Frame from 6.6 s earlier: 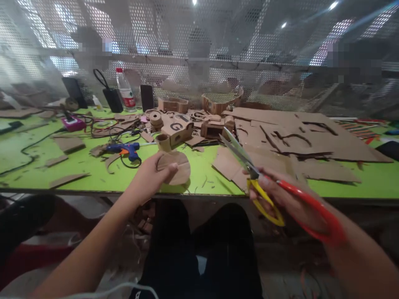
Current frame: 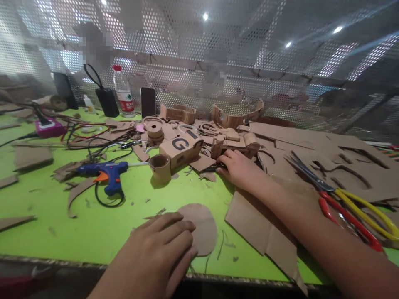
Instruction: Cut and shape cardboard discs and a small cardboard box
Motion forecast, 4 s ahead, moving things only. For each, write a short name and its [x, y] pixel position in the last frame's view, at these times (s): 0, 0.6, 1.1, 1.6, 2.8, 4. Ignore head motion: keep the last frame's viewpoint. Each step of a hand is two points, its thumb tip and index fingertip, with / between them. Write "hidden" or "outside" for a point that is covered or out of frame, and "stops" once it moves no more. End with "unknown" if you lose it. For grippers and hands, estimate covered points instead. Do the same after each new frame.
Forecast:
cardboard disc: [197, 228] [195, 234] [196, 232] [197, 233] [199, 237] [208, 225]
thin craft knife: hidden [234, 164] [216, 200] [202, 207] hidden hidden
left hand: [194, 245]/[197, 246] [194, 244]/[197, 248] [196, 245]/[199, 243] [191, 245]/[192, 250] [186, 242]/[194, 248] [197, 276]/[215, 243]
right hand: [219, 168]/[218, 164] [240, 168]/[236, 165] [229, 205]/[225, 203] [229, 206]/[223, 214] [207, 210]/[205, 216] [214, 204]/[212, 206]

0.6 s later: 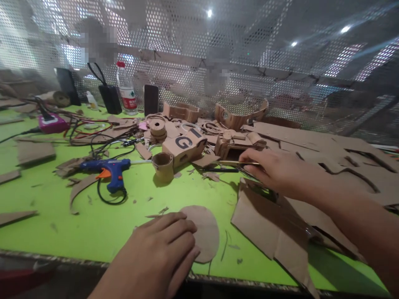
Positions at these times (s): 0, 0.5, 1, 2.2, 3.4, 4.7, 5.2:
cardboard disc: [199, 233] [200, 232] [201, 233] [203, 237] [211, 224] [214, 223] [217, 226]
thin craft knife: [238, 164] [219, 200] [206, 206] hidden hidden [216, 202] [212, 203]
left hand: [199, 244]/[201, 248] [201, 246]/[202, 243] [195, 245]/[196, 250] [189, 241]/[197, 248] [200, 276]/[218, 244] [194, 255]/[220, 235] [196, 255]/[224, 236]
right hand: [245, 168]/[240, 165] [234, 206]/[229, 203] [233, 207]/[227, 214] [210, 210]/[208, 215] [217, 204]/[215, 206] [234, 204]/[232, 213] [224, 203]/[224, 206]

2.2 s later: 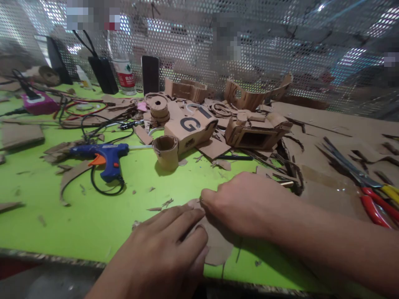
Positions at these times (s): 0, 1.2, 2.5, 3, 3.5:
cardboard disc: [212, 235] [220, 219] [223, 217] [227, 221] [229, 221]
thin craft knife: hidden hidden [225, 193] [220, 194] [235, 201]
left hand: [196, 241]/[205, 247] [208, 275]/[229, 241] [201, 252]/[230, 231] [204, 253]/[236, 233] [202, 255]/[242, 233]
right hand: [219, 203]/[216, 208] [227, 196]/[224, 197] [247, 197]/[244, 205] [235, 195]/[234, 198] [253, 204]/[251, 213]

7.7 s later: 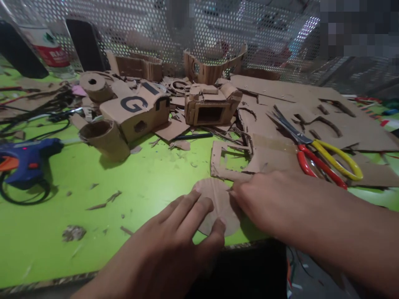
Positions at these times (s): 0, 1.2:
cardboard disc: [216, 206] [210, 223]
thin craft knife: [230, 192] [201, 195]
left hand: [187, 245]/[218, 226] [192, 247]/[205, 228]
right hand: [252, 200]/[248, 214] [220, 189]/[216, 196]

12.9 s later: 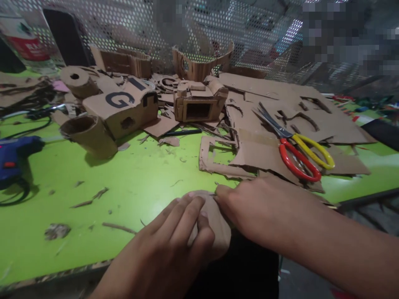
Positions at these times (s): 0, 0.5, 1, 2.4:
cardboard disc: [209, 222] [214, 223] [223, 226] [222, 224]
left hand: [182, 241]/[207, 218] [183, 243]/[212, 225] [186, 242]/[217, 217] [201, 241]/[219, 214]
right hand: [233, 199]/[229, 211] [236, 198]/[232, 210] [238, 192]/[234, 201] unknown

